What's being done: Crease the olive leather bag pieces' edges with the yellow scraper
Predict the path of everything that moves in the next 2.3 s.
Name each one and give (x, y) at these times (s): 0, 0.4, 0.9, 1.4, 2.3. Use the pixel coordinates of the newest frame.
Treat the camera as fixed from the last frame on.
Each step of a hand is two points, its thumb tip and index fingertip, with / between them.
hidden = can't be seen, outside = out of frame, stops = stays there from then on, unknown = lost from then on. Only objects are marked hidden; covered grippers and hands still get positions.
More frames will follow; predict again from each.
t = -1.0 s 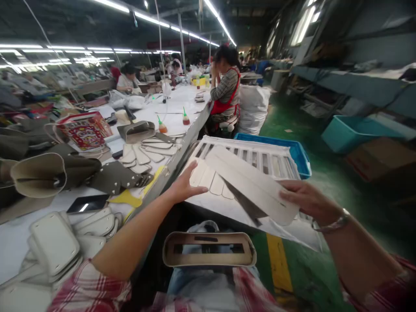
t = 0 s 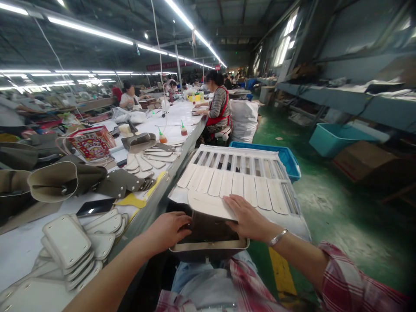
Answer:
cream oblong panel with olive divider: (211, 211) (205, 221) (194, 233) (195, 238) (208, 237)
olive leather bag body: (209, 250) (208, 247) (197, 250) (199, 253) (204, 249)
left hand: (192, 230)/(192, 228) (169, 221)/(172, 219) (174, 231)/(172, 223) (174, 230)/(172, 216) (218, 270)/(229, 237)
right hand: (230, 221)/(224, 198) (229, 233)/(215, 208) (215, 244)/(204, 225) (213, 255)/(202, 229) (246, 237)/(237, 229)

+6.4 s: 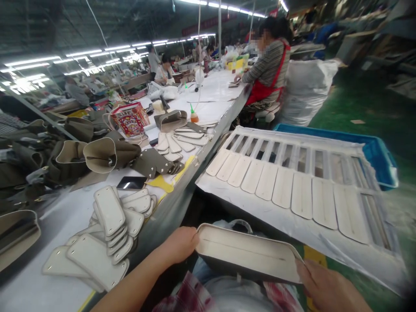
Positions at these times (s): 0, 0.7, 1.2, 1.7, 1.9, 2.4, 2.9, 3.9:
cream oblong panel with olive divider: (248, 252) (250, 254) (247, 255) (250, 253) (240, 252) (234, 253) (233, 251) (232, 249)
olive leather bag body: (247, 268) (248, 269) (247, 268) (250, 263) (240, 263) (235, 260) (233, 258) (233, 256)
left hand: (198, 233)/(195, 244) (198, 238)/(193, 247) (200, 231)/(195, 249) (204, 235)/(192, 240) (210, 241)/(202, 248) (283, 306)/(284, 278) (286, 311)/(283, 278) outside/(290, 276)

